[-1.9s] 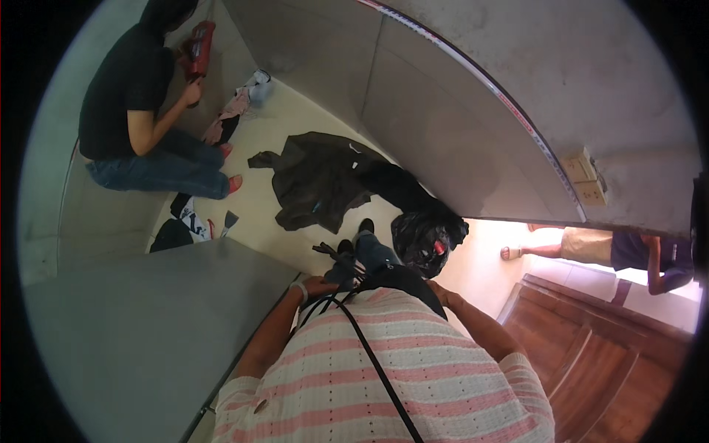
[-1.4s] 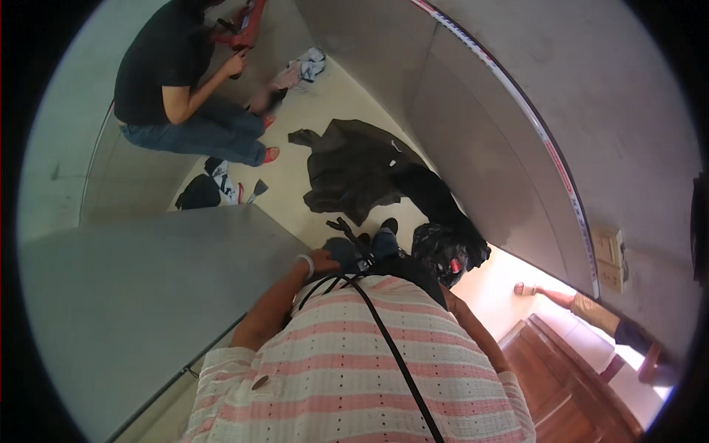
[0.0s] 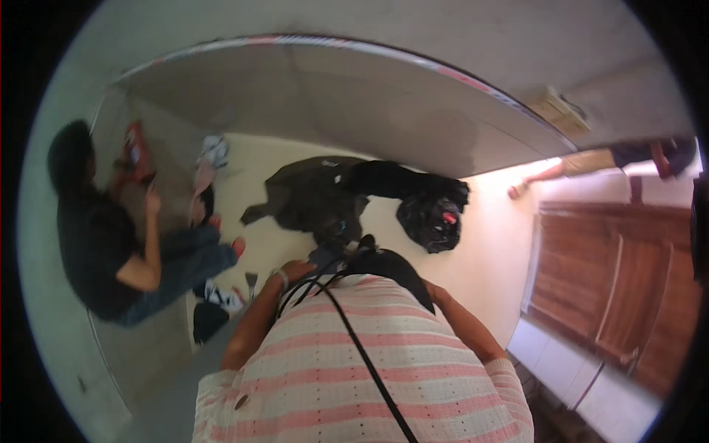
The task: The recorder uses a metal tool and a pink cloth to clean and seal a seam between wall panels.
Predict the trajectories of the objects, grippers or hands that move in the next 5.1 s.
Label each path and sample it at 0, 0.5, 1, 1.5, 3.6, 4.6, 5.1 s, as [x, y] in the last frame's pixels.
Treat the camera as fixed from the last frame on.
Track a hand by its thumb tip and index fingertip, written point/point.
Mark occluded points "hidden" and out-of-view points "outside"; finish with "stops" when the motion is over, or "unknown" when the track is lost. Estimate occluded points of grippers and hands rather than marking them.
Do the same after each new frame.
left hand: [314, 269]/[308, 270] [329, 279]/[315, 288] [316, 285]/[303, 290] [289, 278]/[280, 281] [227, 171]/[227, 173] [217, 167]/[215, 168] [218, 168]/[211, 167]
right hand: [404, 291]/[398, 279] [412, 296]/[404, 278] [414, 300]/[403, 291] [379, 300]/[374, 299] [396, 202]/[396, 203] [382, 197]/[384, 199] [369, 190]/[373, 191]

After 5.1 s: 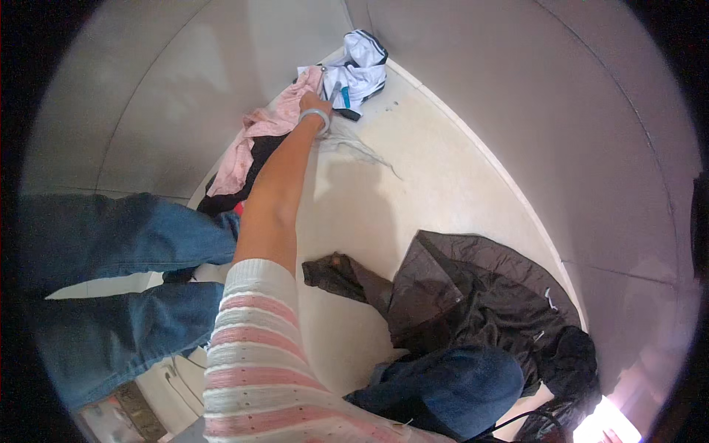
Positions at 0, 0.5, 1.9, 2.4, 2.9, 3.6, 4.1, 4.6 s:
pink checked cloth: [269, 122] [269, 122] [275, 119] [235, 122] [503, 293] [457, 294] [503, 326] [591, 389]
ball-tipped metal rod: hidden [344, 104] [477, 272] [509, 294] [599, 351] [598, 349] [581, 338] [600, 397]
flat metal seam tool: hidden [375, 109] hidden hidden [611, 365] [606, 349] [591, 333] [604, 399]
left hand: [333, 107]/[322, 96] [371, 123]/[365, 123] [285, 116]/[271, 108] [174, 96]/[179, 93] [524, 367]/[584, 312] [457, 326]/[463, 298] [518, 341]/[509, 328] [596, 418]/[613, 383]
right hand: [557, 381]/[558, 383] [527, 321]/[522, 319] [487, 287]/[476, 293] [509, 304]/[499, 311] [599, 363]/[587, 365] [598, 365]/[586, 363] [581, 344]/[570, 347] [598, 404]/[586, 406]

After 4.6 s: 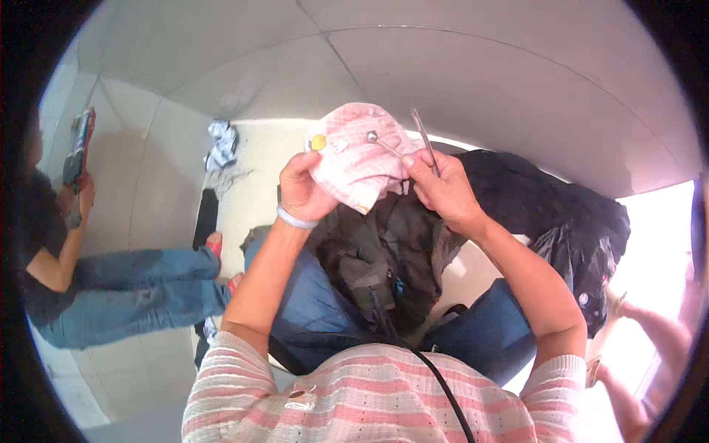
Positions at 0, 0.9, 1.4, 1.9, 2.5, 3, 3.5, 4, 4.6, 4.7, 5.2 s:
pink checked cloth: [358, 155] [323, 157] [307, 159] [305, 166] [319, 183] [342, 229] [332, 197] [331, 197] [322, 190] stops
ball-tipped metal rod: [393, 151] hidden hidden [339, 147] [389, 131] [375, 133] [408, 138] [346, 115] [349, 109] [344, 116] [359, 112]
flat metal seam tool: [428, 148] [365, 152] [329, 166] [376, 152] [423, 138] [356, 155] [313, 147] [311, 134] [305, 127] [303, 128] [308, 124]
left hand: [315, 156]/[353, 126] [333, 155]/[326, 141] [279, 127]/[295, 130] [271, 129]/[290, 127] [286, 131]/[316, 126] [354, 168]/[367, 171] [311, 141]/[333, 142] [316, 140]/[335, 143] [313, 133]/[328, 135] [311, 133]/[325, 134] [304, 136]/[326, 128]
right hand: [407, 157]/[409, 175] [357, 171]/[366, 188] [315, 182]/[315, 202] [352, 163]/[345, 188] [404, 148]/[400, 172] [379, 169]/[390, 163] [388, 158]/[406, 160] [331, 145]/[349, 156] [330, 136]/[349, 149] [324, 140]/[344, 150] [332, 137]/[355, 145]

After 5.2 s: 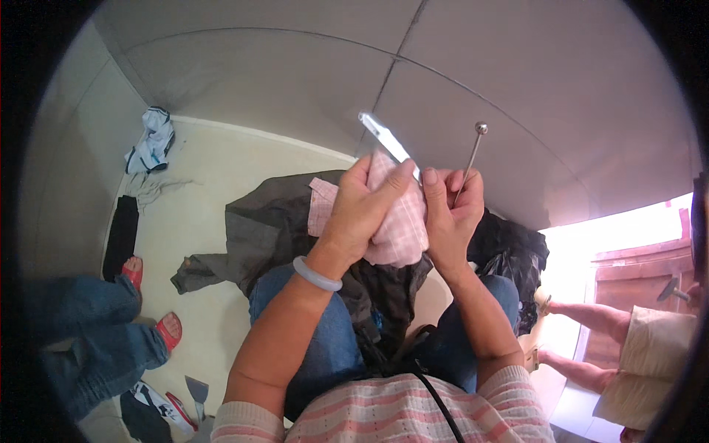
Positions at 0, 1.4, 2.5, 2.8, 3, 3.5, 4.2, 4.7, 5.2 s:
pink checked cloth: [398, 224] [416, 248] [402, 224] [404, 224] [383, 225] [390, 234] [406, 232] stops
ball-tipped metal rod: [471, 162] [503, 161] [460, 153] [441, 98] [382, 100] [416, 108] [420, 75] [446, 88] [478, 107]
flat metal seam tool: [395, 150] [416, 155] [376, 155] [380, 163] [360, 156] [366, 169] [382, 170] [387, 171] [390, 172]
left hand: [407, 164]/[411, 160] [431, 200]/[436, 192] [399, 174]/[405, 175] [399, 183]/[405, 184] [374, 174]/[382, 176] [380, 187]/[387, 185] [401, 189]/[406, 188] stops
right hand: [429, 174]/[450, 187] [445, 181]/[471, 198] [451, 166]/[451, 189] [445, 110]/[438, 120] [394, 108]/[392, 104] [420, 116]/[419, 116] [426, 83]/[427, 83] [452, 99]/[451, 97] [484, 117]/[483, 116]

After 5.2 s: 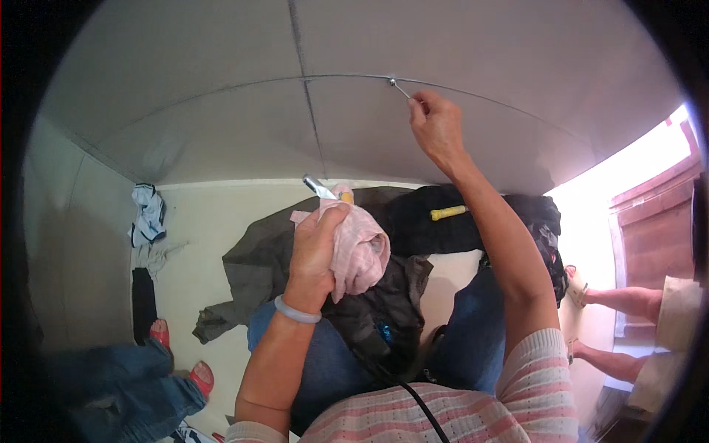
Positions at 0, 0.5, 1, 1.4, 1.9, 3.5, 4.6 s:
ball-tipped metal rod: [404, 93] [442, 100] [489, 113] [520, 124] [556, 138] [599, 165] [588, 155]
flat metal seam tool: [325, 193] [332, 192] [338, 195] [343, 195] [342, 199] [337, 202] [336, 198]
left hand: [342, 205]/[351, 204] [349, 204]/[357, 204] [354, 205]/[357, 205] [361, 206]/[362, 206] [356, 209]/[360, 208] [348, 212]/[352, 212] [345, 207]/[347, 210]
right hand: [414, 101]/[415, 100] [450, 109]/[449, 108] [496, 122]/[494, 121] [529, 133]/[526, 132] [561, 146]/[559, 143] [601, 173]/[598, 169] [590, 162]/[587, 159]

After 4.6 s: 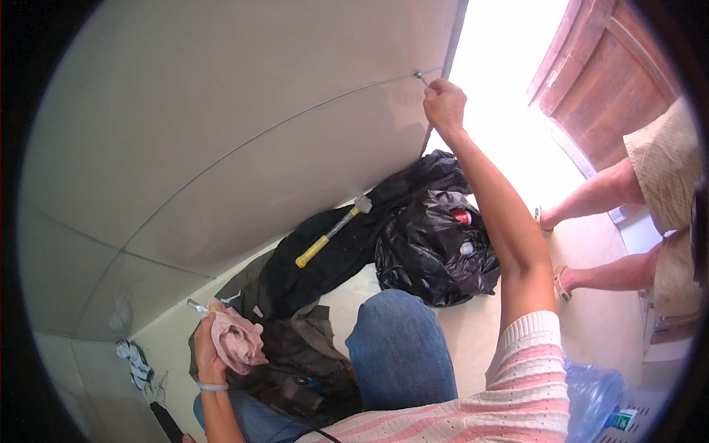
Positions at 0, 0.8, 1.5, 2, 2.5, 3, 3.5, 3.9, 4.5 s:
pink checked cloth: [237, 338] [227, 346] [217, 353] [212, 355] [213, 354] [215, 353] [220, 348] [225, 345] [231, 343]
ball-tipped metal rod: [425, 83] [332, 117] [204, 196] [150, 239] [142, 237] [151, 229] [177, 205] [204, 185] [268, 143]
flat metal seam tool: [201, 309] [192, 317] [183, 320] [180, 322] [182, 322] [183, 321] [187, 316] [191, 314] [196, 311]
left hand: [209, 313]/[218, 310] [203, 324]/[212, 318] [197, 331]/[204, 325] [192, 332]/[201, 327] [192, 332]/[202, 326] [194, 331]/[203, 324] [199, 325]/[208, 320] [203, 322]/[212, 317] [207, 317]/[216, 312]
right hand: [433, 89]/[429, 89] [337, 123]/[338, 121] [213, 198]/[213, 193] [154, 242]/[160, 235] [145, 240]/[149, 233] [155, 230]/[159, 222] [183, 208]/[188, 200] [210, 187]/[216, 179] [276, 147]/[284, 140]

